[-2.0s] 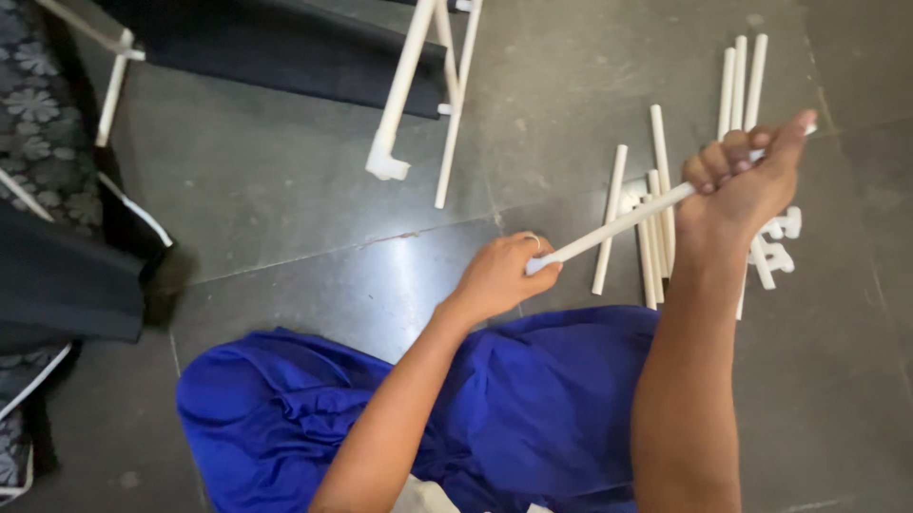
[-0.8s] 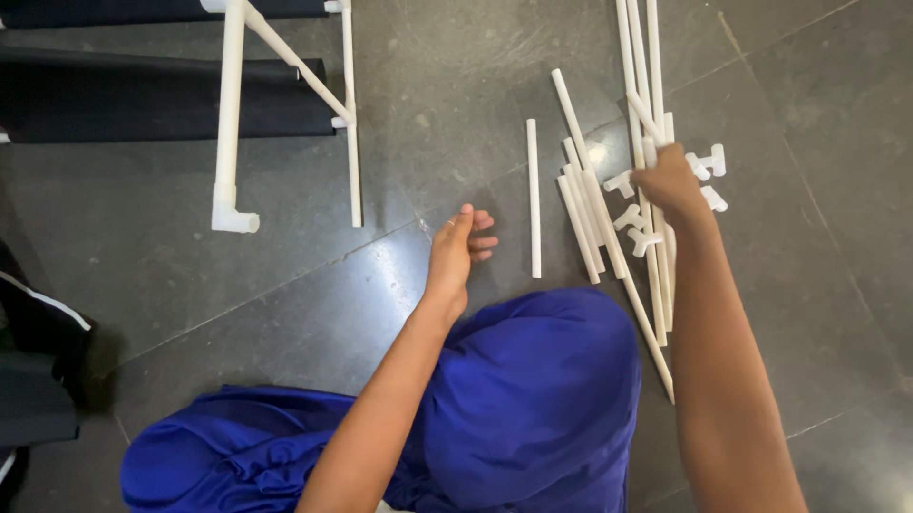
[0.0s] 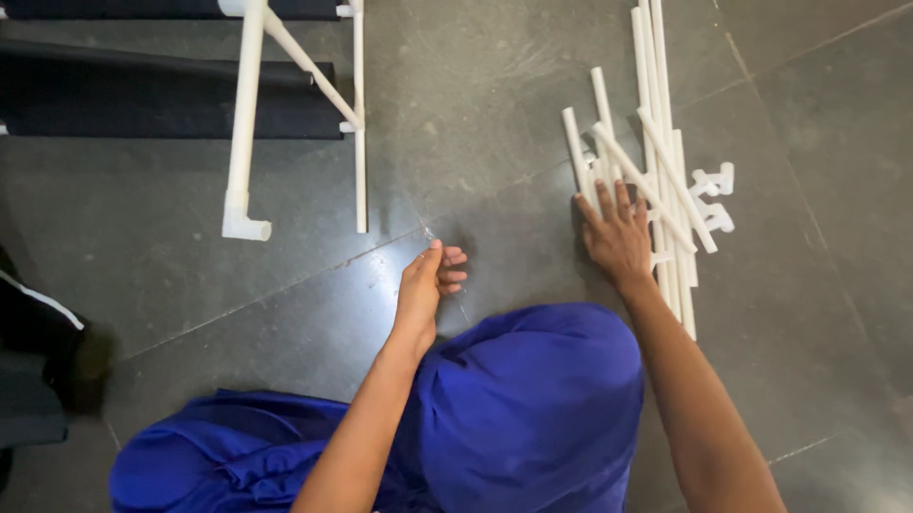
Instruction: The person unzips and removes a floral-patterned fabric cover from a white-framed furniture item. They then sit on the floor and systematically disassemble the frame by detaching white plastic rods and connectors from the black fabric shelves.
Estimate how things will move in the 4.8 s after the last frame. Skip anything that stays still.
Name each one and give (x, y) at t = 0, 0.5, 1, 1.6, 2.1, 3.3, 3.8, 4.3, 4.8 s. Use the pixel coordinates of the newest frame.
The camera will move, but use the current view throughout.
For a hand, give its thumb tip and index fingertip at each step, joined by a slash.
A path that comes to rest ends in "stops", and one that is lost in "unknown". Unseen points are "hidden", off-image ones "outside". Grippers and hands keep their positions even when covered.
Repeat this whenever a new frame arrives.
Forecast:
short white plastic rod: (581, 171) (557, 189) stops
white plastic elbow connector: (241, 225) (241, 225) (283, 300) (307, 312) (412, 269) hidden hidden hidden hidden
white rack frame with black shelves: (200, 64) (200, 64) (208, 104) (178, 121) (168, 108) (221, 116) (238, 115) (236, 124) (246, 119)
short white plastic rod: (245, 117) (245, 117) (304, 180) (330, 201) (350, 161) (380, 281) (360, 296) (396, 229) (383, 306)
left hand: (434, 246)/(455, 253) (268, 238)/(241, 195) (333, 264)/(301, 264) (332, 297)/(355, 309) (405, 249)/(433, 243) (394, 208)/(393, 207) (373, 211)/(399, 228) (397, 212)/(385, 220) (379, 274)/(392, 265)
right hand: (587, 227)/(580, 196) (577, 197)/(586, 162) (342, 199)/(330, 199) (330, 210)/(325, 218) (427, 257)/(416, 239) (394, 182)/(377, 180) (389, 178)/(376, 178) (394, 163)/(382, 162) (428, 165)/(422, 156)

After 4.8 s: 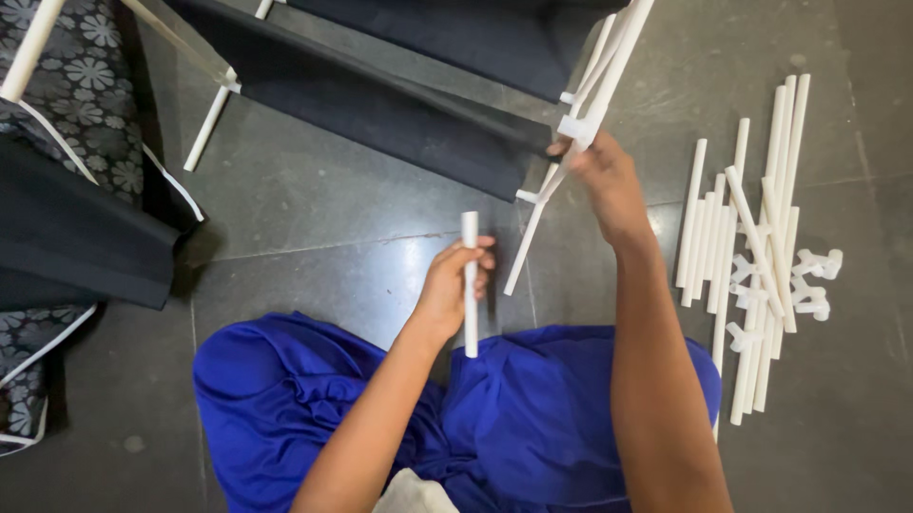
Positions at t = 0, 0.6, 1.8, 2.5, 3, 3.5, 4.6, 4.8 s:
white rack frame with black shelves: (414, 71) (411, 84) (391, 69) (388, 70) (382, 75) (378, 60) (415, 55) (415, 55)
short white plastic rod: (471, 282) (507, 242) (506, 257) (506, 258) (503, 259) (530, 349) (736, 256) (727, 247)
short white plastic rod: (524, 249) (503, 287) (500, 277) (496, 280) (490, 283) (498, 384) (779, 265) (761, 259)
left hand: (478, 250)/(491, 246) (533, 241)/(530, 239) (527, 226)/(534, 235) (525, 223)/(527, 236) (517, 223)/(523, 240) (549, 314)/(540, 335) (578, 240)/(583, 235) (546, 246)/(555, 243)
right hand: (570, 158)/(561, 149) (559, 156)/(549, 155) (518, 210)/(514, 190) (498, 182)/(509, 189) (491, 182)/(502, 192) (531, 156)/(539, 154) (725, 281)/(749, 258) (719, 278)/(745, 257)

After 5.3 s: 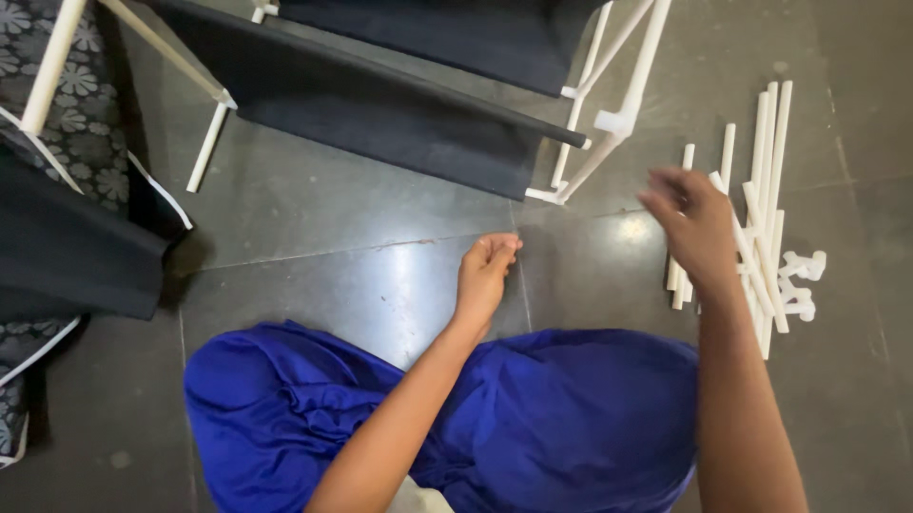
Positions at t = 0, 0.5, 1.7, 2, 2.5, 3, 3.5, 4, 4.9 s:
white rack frame with black shelves: (407, 71) (447, 66) (462, 84) (460, 82) (456, 87) (456, 79) (463, 79) (467, 68) (471, 66)
black fabric shelf: (378, 114) (378, 114) (498, 201) (507, 201) (513, 176) stops
short white plastic rod: (53, 64) (53, 64) (290, 319) (259, 329) (248, 352) (329, 319) (339, 287) (360, 320) (675, 244)
left hand: (509, 243)/(517, 241) (323, 179)/(304, 162) (348, 196)/(326, 167) (300, 190)/(316, 177) (341, 196)/(370, 207) (381, 177)/(402, 188) (395, 177)/(416, 188) (418, 205)/(425, 200) (367, 147)/(363, 132)
right hand: (646, 196)/(656, 178) (674, 156)/(684, 146) (367, 212)/(363, 196) (417, 184)/(409, 169) (370, 249)/(343, 263) (400, 236)/(405, 233) (418, 249)/(435, 238) (449, 252)/(424, 266) (676, 266)/(679, 238)

